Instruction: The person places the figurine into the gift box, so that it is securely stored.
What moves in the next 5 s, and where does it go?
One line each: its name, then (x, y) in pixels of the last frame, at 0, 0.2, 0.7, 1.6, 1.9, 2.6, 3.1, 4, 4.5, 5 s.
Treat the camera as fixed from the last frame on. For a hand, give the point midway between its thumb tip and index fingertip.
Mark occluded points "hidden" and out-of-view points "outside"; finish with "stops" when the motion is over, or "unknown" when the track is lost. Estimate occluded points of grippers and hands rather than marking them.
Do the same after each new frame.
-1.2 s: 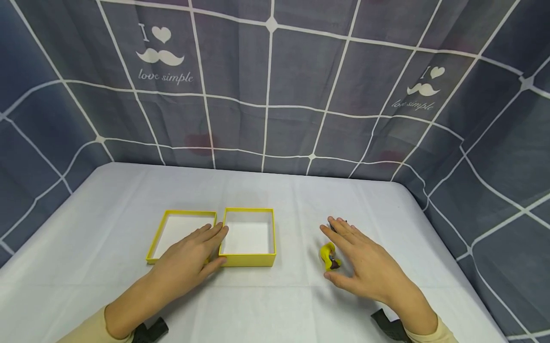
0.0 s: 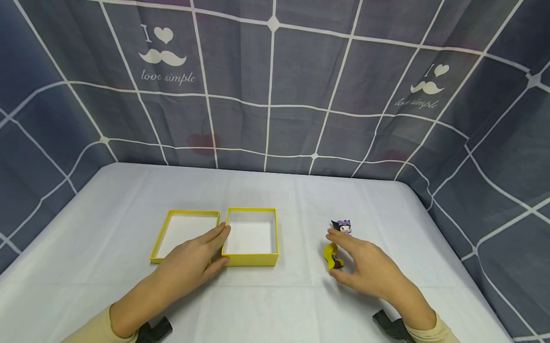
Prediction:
yellow-haired girl figurine: (333, 256) (333, 256) (332, 257) (331, 260) (329, 261) (324, 261) (319, 257) (309, 248) (301, 243) (293, 241)
right hand: (328, 256) (331, 258) (334, 258) (330, 261) (329, 263) (323, 265) (317, 262) (307, 252) (301, 248) (293, 246)

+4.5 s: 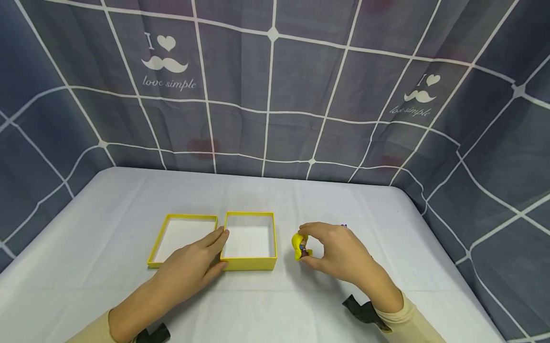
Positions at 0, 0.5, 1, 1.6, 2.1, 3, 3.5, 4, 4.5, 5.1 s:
yellow-haired girl figurine: (300, 246) (292, 244) (283, 241) (275, 240) (270, 240) (254, 240) (244, 243) (238, 244) (236, 245) (235, 249)
right hand: (299, 251) (291, 249) (281, 242) (271, 242) (265, 241) (249, 243) (238, 246) (233, 249) stops

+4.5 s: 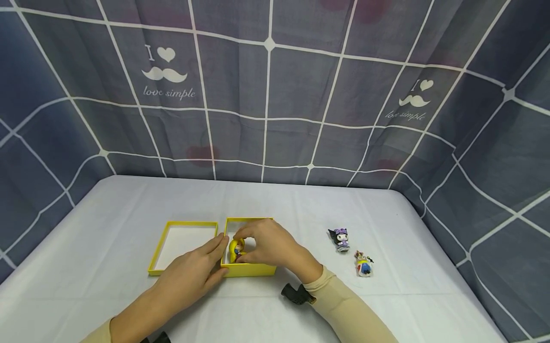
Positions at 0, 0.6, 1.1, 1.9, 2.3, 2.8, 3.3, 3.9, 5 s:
right hand: (233, 257) (234, 258) (234, 260) (232, 259) (232, 259) (234, 259) (238, 250) (250, 243) (273, 243)

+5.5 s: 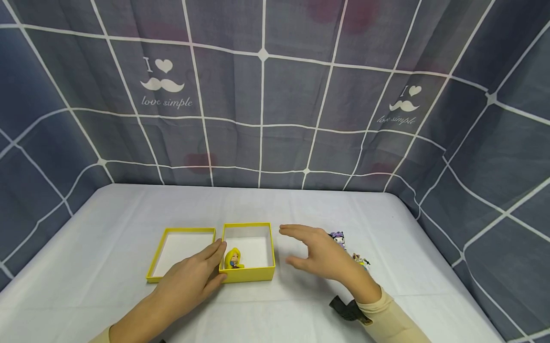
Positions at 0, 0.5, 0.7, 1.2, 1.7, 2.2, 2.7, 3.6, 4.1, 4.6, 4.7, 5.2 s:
black and purple Kuromi figurine: (338, 238) (338, 238) (338, 238) (338, 238) (338, 238) (338, 238) (338, 238) (338, 243) (337, 243) (332, 241) (331, 241) (327, 239)
right hand: (281, 247) (291, 246) (295, 245) (306, 244) (319, 243) (325, 242) (330, 242) (338, 245) (337, 246) (332, 243) (331, 243) (326, 241)

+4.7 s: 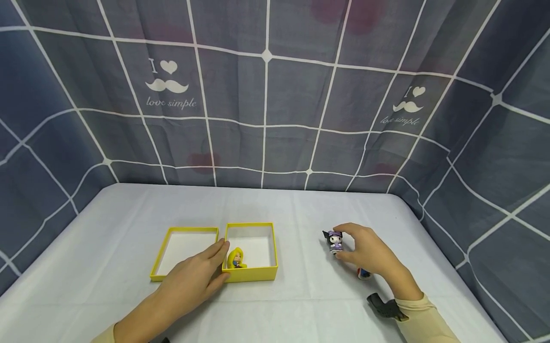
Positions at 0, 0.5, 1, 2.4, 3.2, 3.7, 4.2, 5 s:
black and purple Kuromi figurine: (334, 241) (329, 239) (324, 237) (298, 230) (283, 230) (274, 231) (264, 235) (252, 239)
right hand: (334, 243) (329, 242) (322, 240) (295, 233) (281, 233) (272, 234) (261, 238) (248, 242)

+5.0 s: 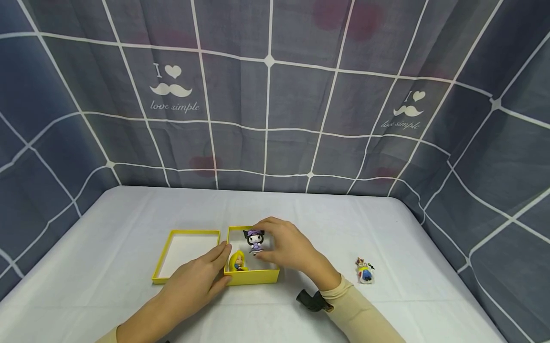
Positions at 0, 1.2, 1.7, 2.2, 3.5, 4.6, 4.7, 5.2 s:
black and purple Kuromi figurine: (254, 241) (249, 248) stops
right hand: (250, 244) (245, 251) (244, 253) (245, 255) (244, 257) (247, 253) (248, 251) (260, 242)

